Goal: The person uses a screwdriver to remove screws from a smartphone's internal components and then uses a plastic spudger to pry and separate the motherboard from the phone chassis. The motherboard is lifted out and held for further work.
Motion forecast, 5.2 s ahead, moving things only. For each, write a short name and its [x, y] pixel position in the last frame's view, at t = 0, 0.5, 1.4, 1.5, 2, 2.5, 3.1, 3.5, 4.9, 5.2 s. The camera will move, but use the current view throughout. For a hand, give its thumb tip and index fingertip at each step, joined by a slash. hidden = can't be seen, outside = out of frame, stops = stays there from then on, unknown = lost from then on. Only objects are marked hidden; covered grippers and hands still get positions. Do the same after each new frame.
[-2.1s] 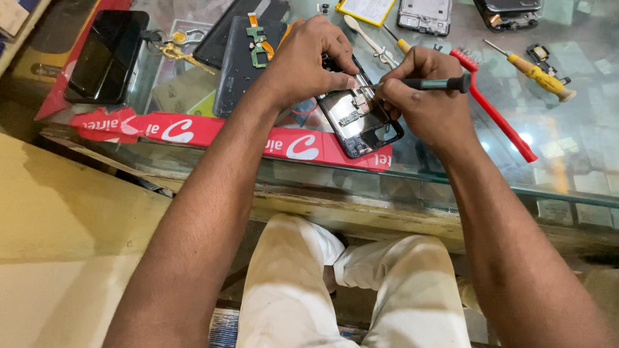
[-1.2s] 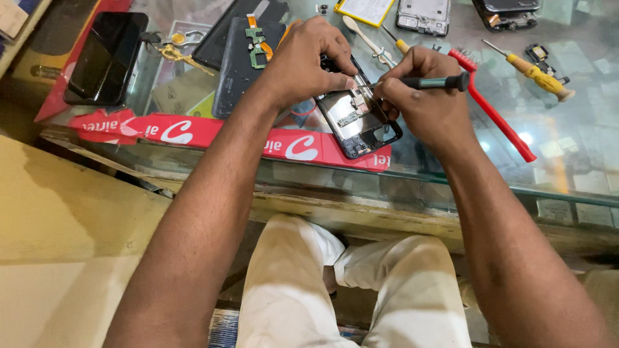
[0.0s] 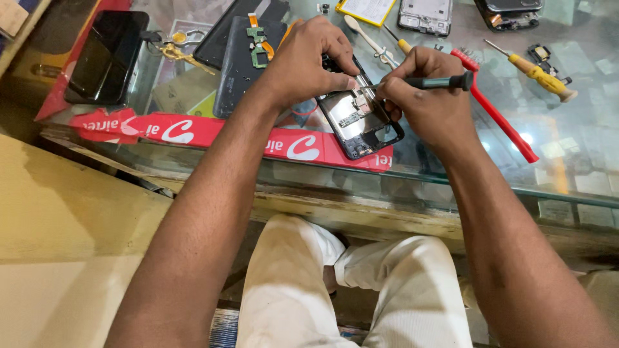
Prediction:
right hand: [388, 78]/[394, 85] [389, 77]/[396, 84] [386, 80]/[393, 83] [387, 77]/[392, 83] [392, 76]/[399, 81] [385, 79]/[394, 83] [387, 81]/[394, 86] [388, 78]/[393, 84] [388, 97]/[394, 102] [387, 100]/[393, 102]

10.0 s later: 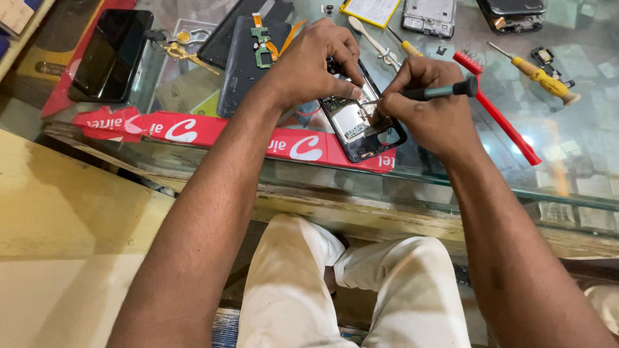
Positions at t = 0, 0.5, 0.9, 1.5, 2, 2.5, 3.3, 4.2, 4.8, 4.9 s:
right hand: [387, 99]/[393, 100] [384, 97]/[392, 98] [384, 95]/[391, 95] [382, 96]/[389, 96] [393, 84]/[398, 89] [389, 89]/[398, 92] [387, 90]/[394, 93] [398, 85]/[403, 88] [394, 84]/[402, 89] [387, 92]/[395, 95]

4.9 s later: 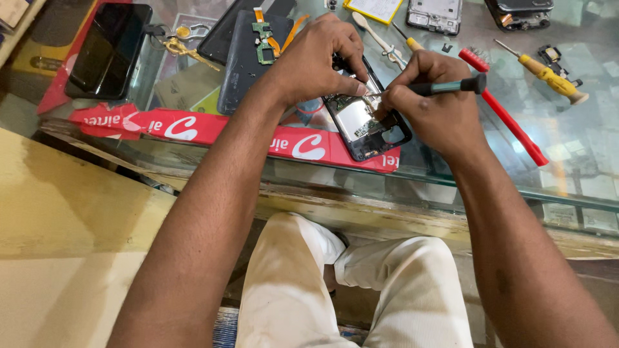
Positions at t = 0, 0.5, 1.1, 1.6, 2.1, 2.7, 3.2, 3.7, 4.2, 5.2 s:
right hand: [390, 90]/[398, 93] [391, 91]/[397, 94] [393, 85]/[402, 89] [394, 84]/[403, 89] [393, 85]/[402, 88] [394, 84]/[403, 89] [396, 79]/[404, 84] [392, 85]/[402, 87] [392, 85]/[401, 87] [402, 82]/[406, 85]

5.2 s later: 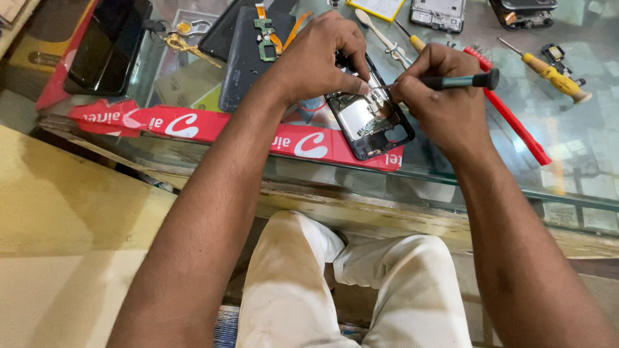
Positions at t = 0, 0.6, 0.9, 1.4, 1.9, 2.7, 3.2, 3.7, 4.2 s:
black and teal precision screwdriver: [443, 83] [436, 87] [434, 85] [435, 85] [436, 87] [432, 84] [440, 66] [433, 65] [440, 60]
right hand: [404, 81]/[408, 84] [394, 85]/[402, 88] [394, 83]/[403, 87] [397, 82]/[406, 85] [393, 85]/[403, 86] [393, 83]/[405, 86] [399, 80]/[396, 75] [395, 82]/[393, 82] [399, 78]/[399, 78]

